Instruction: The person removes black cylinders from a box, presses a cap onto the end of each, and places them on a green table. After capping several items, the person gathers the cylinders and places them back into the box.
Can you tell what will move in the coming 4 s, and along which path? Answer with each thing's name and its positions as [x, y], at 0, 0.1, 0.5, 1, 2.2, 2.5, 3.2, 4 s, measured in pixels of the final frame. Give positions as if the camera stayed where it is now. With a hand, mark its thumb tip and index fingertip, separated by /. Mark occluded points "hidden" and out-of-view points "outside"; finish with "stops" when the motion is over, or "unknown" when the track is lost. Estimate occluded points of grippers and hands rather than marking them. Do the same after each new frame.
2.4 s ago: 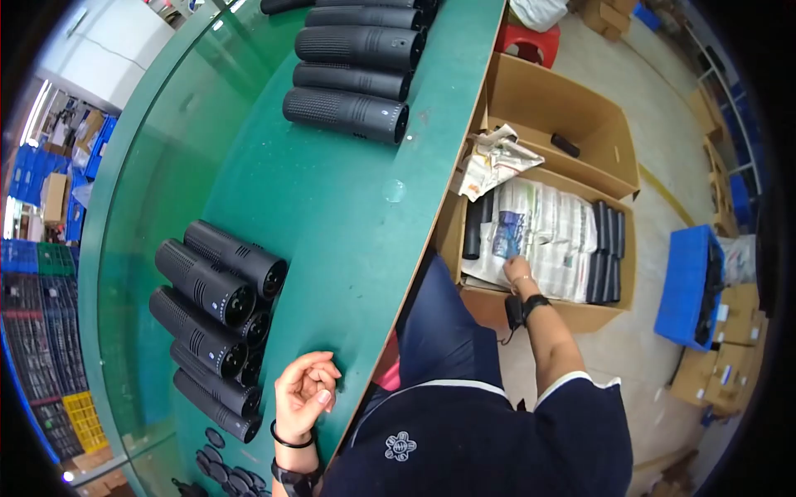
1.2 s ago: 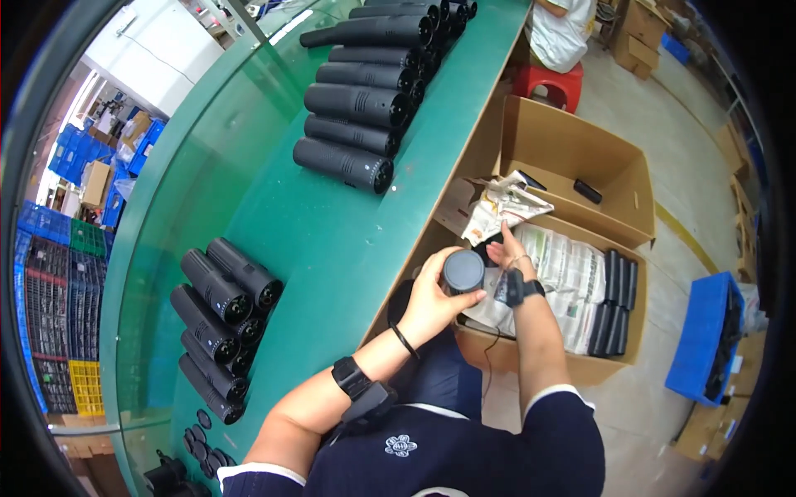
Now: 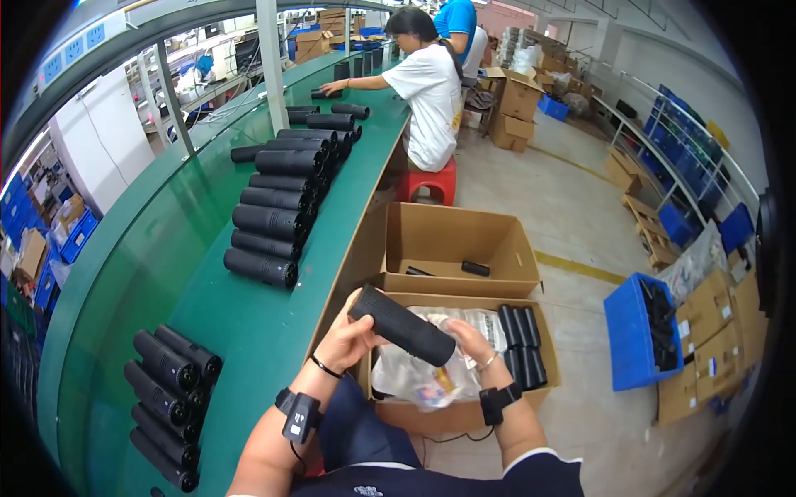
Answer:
black cylinder: [402, 326] [413, 333] [374, 314] [235, 326] [187, 487] [197, 484] [153, 269] [147, 272]
crumpled newspaper: [420, 373] [401, 314] [421, 366] [431, 230] [395, 284] stops
left hand: [371, 318]/[379, 290] [388, 325]/[392, 301] [375, 310]/[360, 291] [195, 310]/[218, 290] [177, 471]/[177, 429] [232, 470]/[210, 441] [131, 447]/[126, 439] [139, 405]/[136, 398]
right hand: [447, 327]/[439, 324] [450, 321]/[432, 320] [426, 341]/[422, 341] [411, 262]/[402, 252] [210, 469]/[186, 426] [211, 451]/[189, 426] [177, 278]/[178, 242] [170, 356]/[160, 309]

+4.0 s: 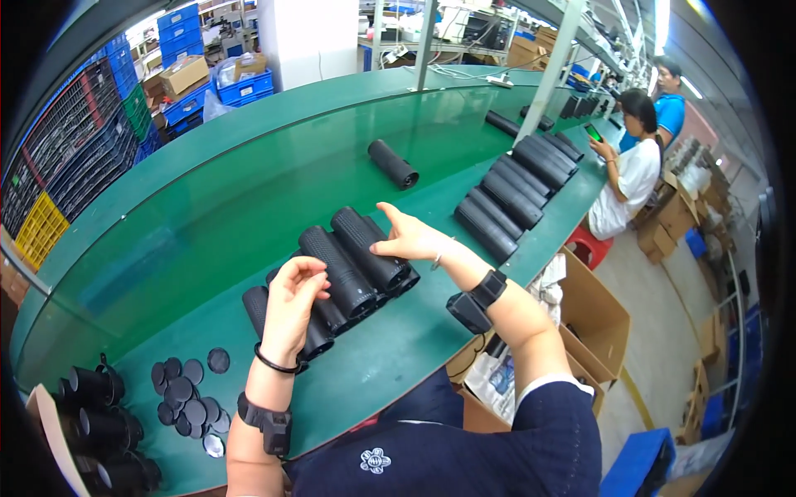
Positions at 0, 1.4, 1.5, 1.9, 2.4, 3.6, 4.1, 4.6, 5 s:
black cylinder: [368, 247] [402, 331] [403, 331] [424, 289] [365, 170] [382, 169] stops
black cylinder: hidden [382, 253] [382, 253] [382, 253] [382, 253] [382, 253] [426, 290] [438, 320] [403, 324]
left hand: [323, 275]/[323, 266] [369, 306]/[394, 282] [368, 310]/[392, 285] [368, 313]/[363, 271] [322, 319]/[316, 300] [319, 319]/[319, 302] [437, 313]/[421, 266] [449, 332]/[441, 286] [401, 303]/[413, 277]
right hand: [376, 249]/[383, 203] [419, 356]/[426, 312] [417, 356]/[426, 313] [440, 322]/[455, 278] [387, 194]/[393, 164] [381, 207]/[390, 187] [440, 310]/[433, 257] [462, 314]/[444, 286] [449, 329]/[440, 278]

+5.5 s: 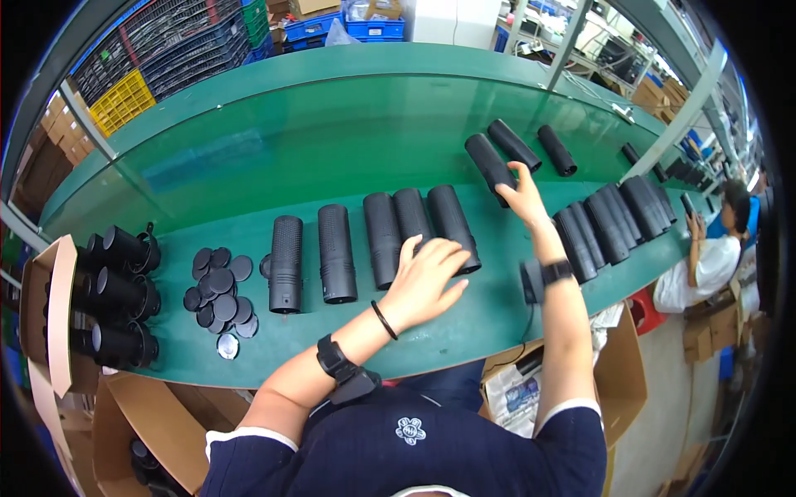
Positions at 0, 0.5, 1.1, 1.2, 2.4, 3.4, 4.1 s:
black cylinder: [493, 169] [481, 152] stops
black cylinder: [453, 226] [456, 234] [488, 292] [487, 292] [433, 148] stops
black cylinder: [414, 224] [414, 224] [414, 224] [414, 224] [441, 280] [429, 156] [350, 162]
black cylinder: [383, 239] [383, 239] [383, 239] [383, 239] [383, 239] [383, 251] [387, 268]
left hand: [461, 283]/[467, 254] [460, 255]/[445, 211] [496, 320]/[505, 267] [494, 319]/[503, 266] [448, 309]/[453, 253] [405, 245]/[377, 186] [424, 293]/[418, 252]
right hand: [498, 185]/[509, 164] [453, 226]/[463, 208] [514, 303]/[498, 270] [512, 304]/[498, 270] [466, 270]/[459, 253] [435, 162]/[446, 152] [427, 269]/[419, 257]

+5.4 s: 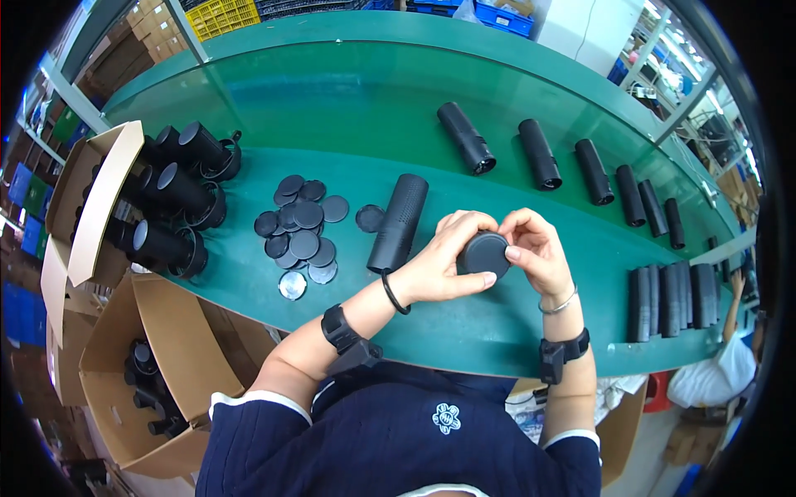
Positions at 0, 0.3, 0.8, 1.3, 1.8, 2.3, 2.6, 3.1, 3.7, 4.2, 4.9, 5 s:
black cylinder: [484, 255] [480, 260] [536, 151] [542, 147] stops
black cylinder: [398, 224] [398, 224] [400, 225] [452, 236] [457, 239] [435, 111] stops
cardboard box of cylinders: [562, 427] [562, 427] [562, 427] [562, 427] [562, 427] [562, 427] [562, 427] [530, 453] [523, 447] [532, 451] [516, 453] [519, 451]
left hand: [490, 282]/[496, 231] [489, 289]/[496, 243] [426, 208]/[390, 153] [451, 264]/[460, 211] [464, 260]/[463, 214] [403, 208]/[395, 182] [456, 228]/[461, 214] [578, 416]/[580, 413] [558, 422]/[564, 413] [543, 404]/[542, 396] [514, 409]/[510, 409] [517, 419]/[513, 419]
right hand: [506, 248]/[503, 230] [504, 269]/[502, 239] [527, 162]/[547, 141] [488, 201]/[480, 196] [477, 264]/[473, 209] [434, 131]/[450, 113] [479, 171]/[483, 147] [496, 465]/[493, 467] [485, 450]/[484, 451] [481, 449]/[484, 450] stops

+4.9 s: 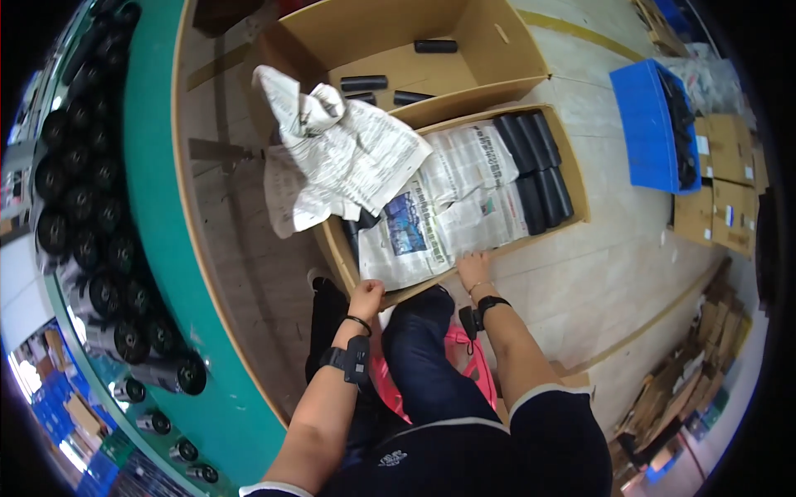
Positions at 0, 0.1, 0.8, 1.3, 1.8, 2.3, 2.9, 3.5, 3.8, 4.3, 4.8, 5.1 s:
bunch of black cylinders: [545, 199] [545, 199] [534, 207] [527, 180] [502, 149] [490, 155] [467, 210] [394, 415] [249, 484] [236, 475] [232, 474] [229, 467]
left hand: [383, 283]/[385, 284] [396, 273]/[398, 273] [529, 207]/[514, 199] [509, 173]/[509, 166] [475, 135]/[489, 143] [465, 148]/[471, 155] [448, 208]/[443, 188] [345, 444]/[356, 381] [249, 488]/[248, 464] [254, 487]/[247, 471] [243, 490]/[247, 480] [240, 485]/[247, 476]
right hand: [461, 267]/[460, 264] [460, 271]/[458, 266] [541, 205]/[551, 194] [536, 183]/[536, 162] [531, 137]/[535, 129] [522, 154]/[514, 144] [504, 202]/[495, 190] [457, 374]/[414, 321] [239, 466]/[221, 433] [225, 457]/[202, 425] [235, 456]/[198, 424] [223, 445]/[193, 416]

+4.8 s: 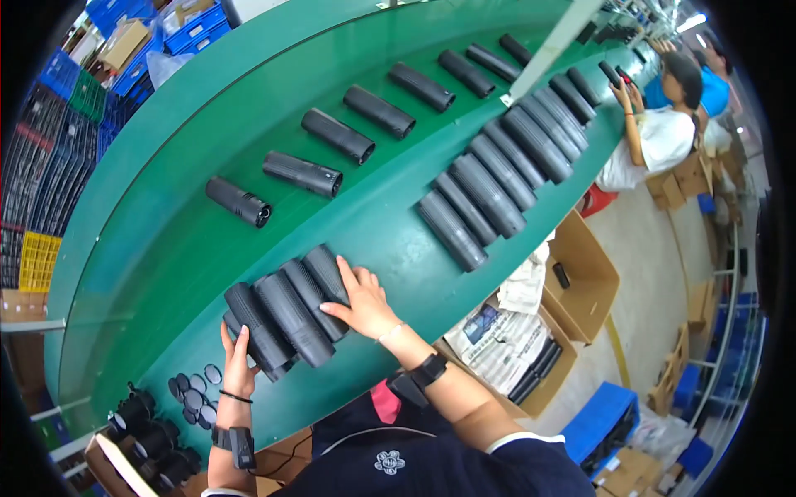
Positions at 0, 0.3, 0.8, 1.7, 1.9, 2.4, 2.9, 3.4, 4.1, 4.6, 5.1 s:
newspaper sheet with blue picture: [498, 342] [498, 342] [498, 342] [498, 342] [492, 334] [484, 329] [554, 353] [540, 261] [523, 277] [524, 312] [524, 312]
bunch of black cylinders: [292, 311] [302, 305] [305, 303] [310, 306] [321, 309] [311, 309] [317, 309] [306, 311] [316, 308] [312, 324] [312, 324]
black cylinder: hidden hidden [232, 350] [225, 346] [230, 348] [225, 357] [236, 358] [226, 366] [235, 369] [237, 356] [253, 412]
left hand: [244, 327]/[227, 320] [243, 319]/[226, 317] [223, 319]/[239, 319] [214, 346]/[231, 344] [222, 349]/[239, 349] [216, 341]/[232, 343] [221, 342]/[236, 342] [215, 345]/[230, 346] [219, 342]/[230, 340] [224, 336]/[220, 327] [266, 426]/[244, 395]
right hand: [327, 308]/[348, 257] [349, 293]/[363, 251] [469, 321]/[463, 325] [431, 311]/[447, 305] [477, 334]/[486, 332] [474, 320]/[488, 315] [562, 383]/[565, 374] [500, 264]/[513, 250] [512, 274]/[515, 271] [550, 357]/[555, 353] [332, 454]/[322, 442]

